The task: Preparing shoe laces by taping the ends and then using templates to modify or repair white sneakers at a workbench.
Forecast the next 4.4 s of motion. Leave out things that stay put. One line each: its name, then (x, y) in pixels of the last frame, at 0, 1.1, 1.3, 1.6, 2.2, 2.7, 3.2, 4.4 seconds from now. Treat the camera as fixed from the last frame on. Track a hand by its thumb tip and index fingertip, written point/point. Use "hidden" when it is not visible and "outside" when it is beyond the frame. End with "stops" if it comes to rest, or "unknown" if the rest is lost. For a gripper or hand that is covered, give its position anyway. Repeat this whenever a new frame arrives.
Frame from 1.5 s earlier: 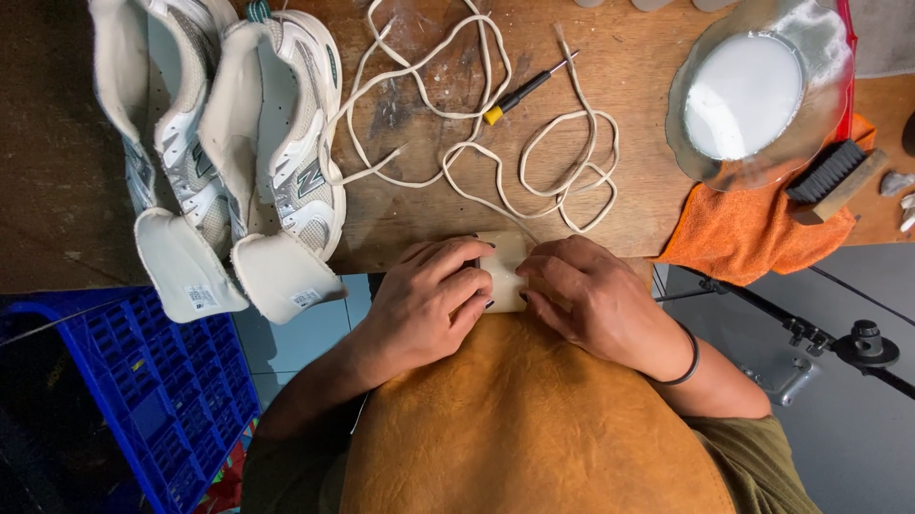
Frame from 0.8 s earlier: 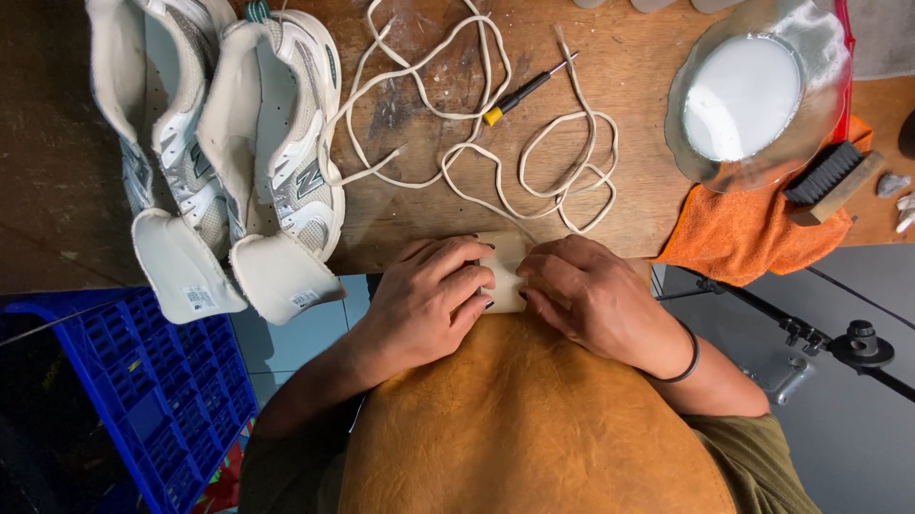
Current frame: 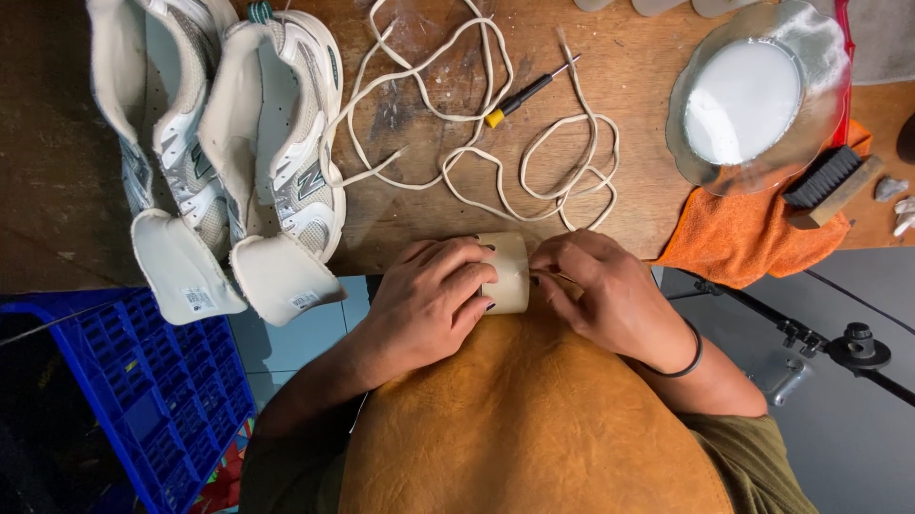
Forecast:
left hand: (489, 295)/(497, 272) (489, 296)/(496, 267) (489, 295)/(497, 267) (488, 293)/(495, 264) (488, 292)/(494, 263) (488, 296)/(494, 265) (484, 293)/(490, 265) (495, 275)/(501, 273)
right hand: (538, 282)/(534, 266) (524, 286)/(521, 267) (526, 288)/(526, 270) (522, 295)/(527, 279) (528, 287)/(534, 270) (526, 272)/(530, 271) (525, 292)/(530, 277) (532, 289)/(536, 279)

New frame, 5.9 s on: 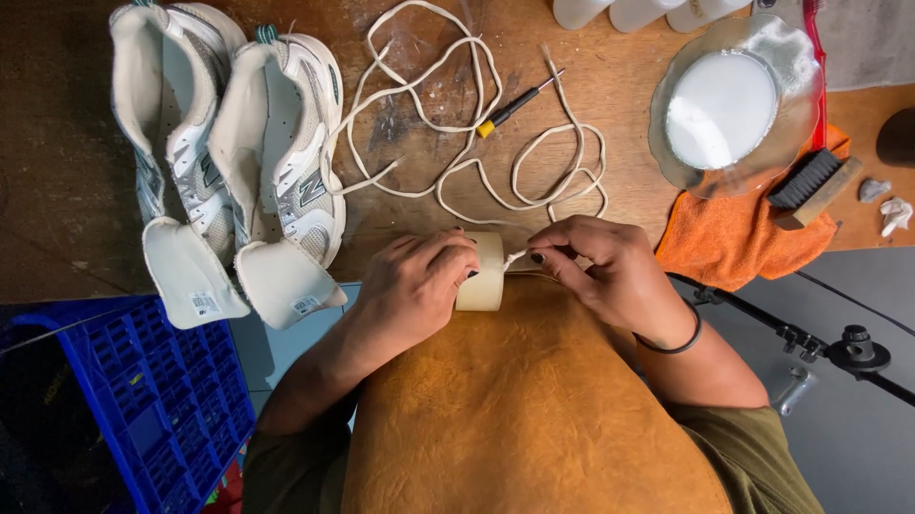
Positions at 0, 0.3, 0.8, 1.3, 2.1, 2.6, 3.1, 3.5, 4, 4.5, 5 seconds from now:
roll of clear tape: (482, 271) (482, 272) (480, 271) (480, 269) (490, 293) (485, 294) (489, 306) (482, 338) (474, 368) (485, 330) (485, 309)
white shoelace: (552, 197) (549, 198) (547, 196) (547, 194) (558, 195) (555, 208) (523, 207) (518, 226) (519, 250) (539, 226) (542, 216)
left hand: (467, 260)/(469, 266) (469, 260)/(471, 264) (469, 260)/(473, 259) (467, 259)/(468, 257) (487, 272)/(494, 264) (485, 272)/(482, 272) (498, 288)/(494, 286) (487, 315)/(487, 317) (485, 355)/(474, 338) (495, 327)/(485, 296) (476, 288)/(470, 288)
right hand: (537, 252)/(534, 249) (514, 251)/(516, 254) (502, 258)/(504, 262) (500, 271)/(495, 257) (509, 271)/(504, 273) (511, 282)/(496, 269) (517, 284)/(507, 282) (512, 301)/(516, 311) (508, 333)/(505, 336) (516, 320)/(511, 323) (513, 288)/(508, 287)

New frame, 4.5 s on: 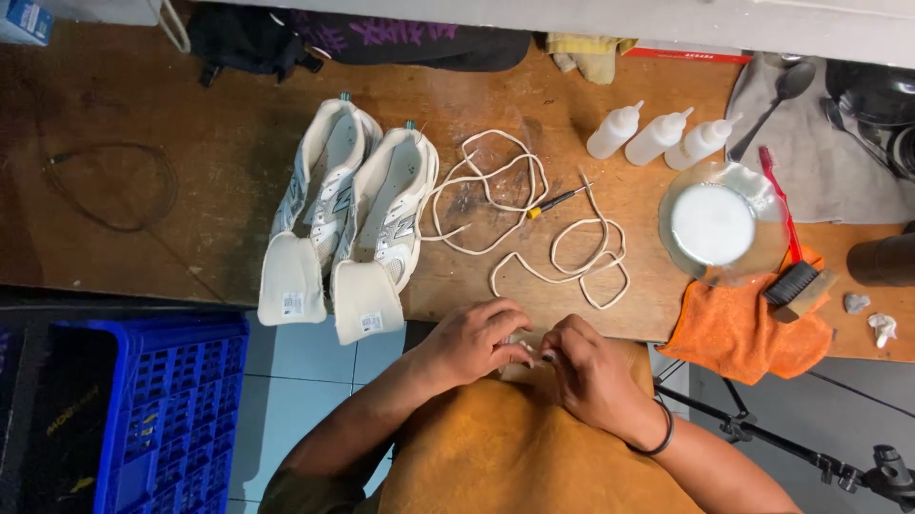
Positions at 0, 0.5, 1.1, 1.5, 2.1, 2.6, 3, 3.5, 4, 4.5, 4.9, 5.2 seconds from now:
roll of clear tape: (522, 360) (527, 328) (528, 320) (532, 320) (537, 317) stops
left hand: (531, 359)/(525, 328) (520, 313)/(515, 312) (522, 303)/(513, 308) (523, 306)/(515, 311) (532, 314)/(534, 293) (532, 307)/(535, 303) (529, 305)/(532, 306) (529, 308)/(532, 308) (530, 306)/(528, 308) (524, 302)/(520, 310) (531, 319)/(517, 316) (522, 312)/(517, 315)
right hand: (552, 348)/(547, 351) (552, 311)/(547, 315) (545, 310)/(537, 299) (551, 305)/(543, 299) (555, 307)/(546, 305) (557, 314)/(551, 308) (552, 319)/(551, 305) (552, 316)/(549, 306) (552, 313)/(552, 305) (557, 312)/(551, 304) (559, 315)/(551, 312) (560, 312)/(548, 313)

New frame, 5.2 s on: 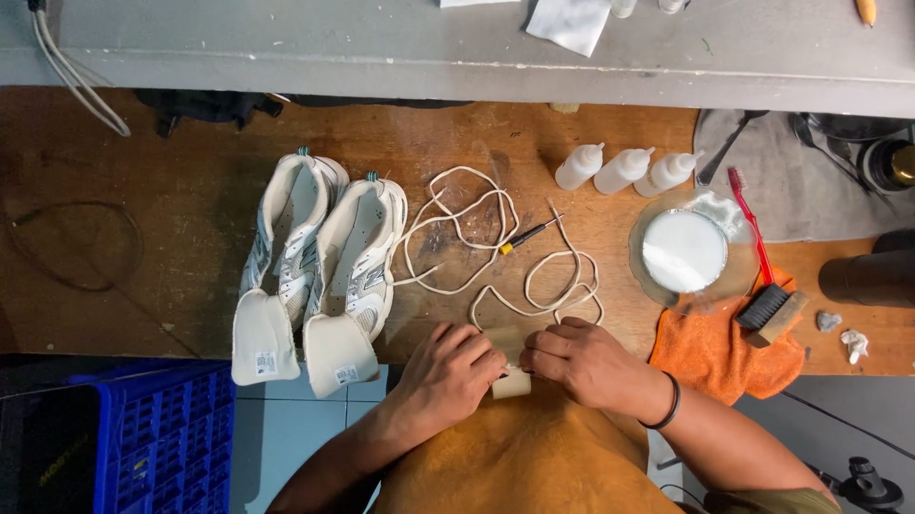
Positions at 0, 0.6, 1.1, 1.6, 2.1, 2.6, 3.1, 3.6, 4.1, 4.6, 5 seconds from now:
black screwdriver with yellow cap: (529, 234) (529, 234) (529, 234) (529, 234) (543, 240) (553, 382) (535, 386) (527, 382) (530, 391) (594, 328) (535, 226)
left hand: (497, 363)/(492, 367) (491, 368)/(492, 372) (496, 362)/(496, 361) (507, 357)/(502, 361) (492, 344)/(494, 345) (485, 342)/(490, 344) (487, 348)/(487, 354) (486, 351)/(489, 351) (473, 335)/(471, 332) (471, 312)/(471, 307) (476, 286)/(480, 289)
right hand: (535, 361)/(524, 361) (525, 379)/(519, 361) (528, 376)/(527, 373) (536, 327)/(540, 326) (550, 240)/(548, 235) (537, 392)/(545, 396) (512, 389)/(526, 392) (515, 384)/(521, 388) (513, 383)/(525, 387) (572, 320)/(578, 323) (537, 239)/(553, 225)

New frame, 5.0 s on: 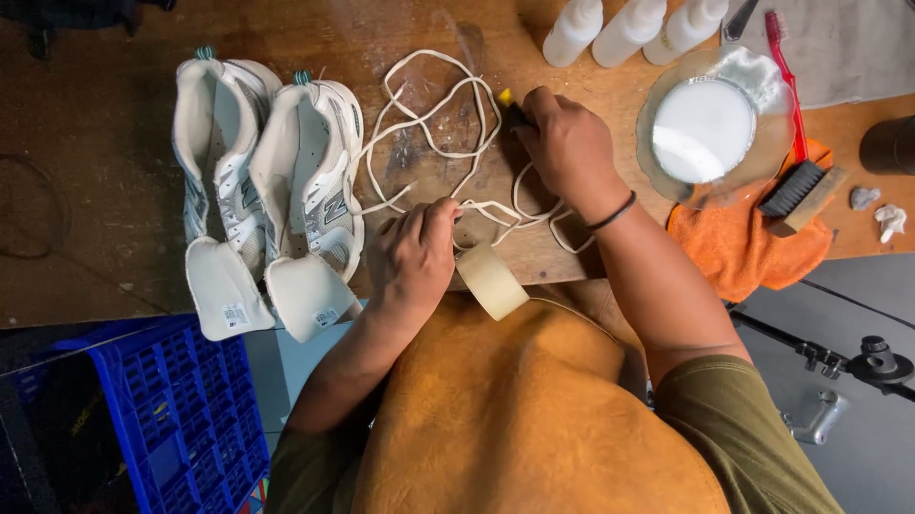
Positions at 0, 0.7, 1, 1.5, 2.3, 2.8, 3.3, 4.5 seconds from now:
white shoelace: (536, 218) (560, 198) (560, 200) (548, 200) (515, 166) (539, 191) (535, 188) (494, 187)
black screwdriver with yellow cap: (519, 119) (525, 111) (525, 111) (525, 111) (578, 168) (824, 147) (815, 101) (824, 113)
left hand: (449, 204)/(454, 207) (475, 263)/(464, 287) (511, 320)/(492, 317) (500, 308)/(501, 303) (393, 224)/(414, 229) (376, 208)/(382, 195) (388, 213)/(392, 205) (419, 220)/(409, 187)
right hand: (522, 135)/(541, 114) (501, 274)/(497, 265) (520, 324)/(520, 317) (521, 307)/(532, 311) (568, 180)/(574, 160) (805, 185)/(796, 154) (829, 125)/(819, 118) (547, 184)/(547, 172)

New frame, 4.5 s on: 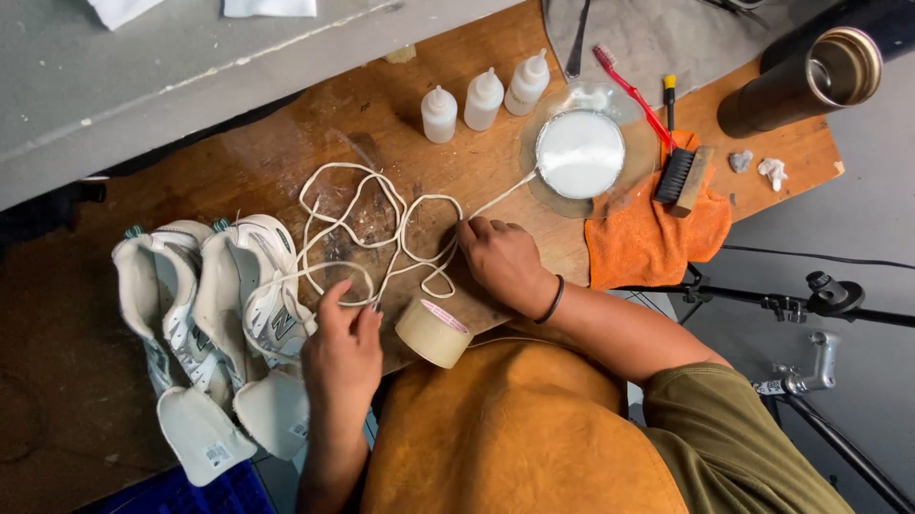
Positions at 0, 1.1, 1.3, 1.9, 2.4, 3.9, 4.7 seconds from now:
white shoelace: (417, 260) (430, 247) (437, 244) (445, 245) (445, 249) (450, 233) (415, 262)
orange cloth: (650, 231) (667, 216) (673, 215) (675, 219) (674, 220) (670, 215) (649, 231)
left hand: (361, 310)/(342, 284) (524, 250)/(517, 258) (549, 251)/(542, 258) (574, 251)/(568, 259) (578, 250)/(573, 254) (554, 242)/(562, 243) (367, 251)/(372, 240)
right hand: (470, 239)/(466, 228) (623, 241)/(622, 240) (621, 246)/(618, 240) (594, 252)/(597, 241) (601, 246)/(600, 246) (592, 245)/(600, 241) (484, 321)/(479, 298)

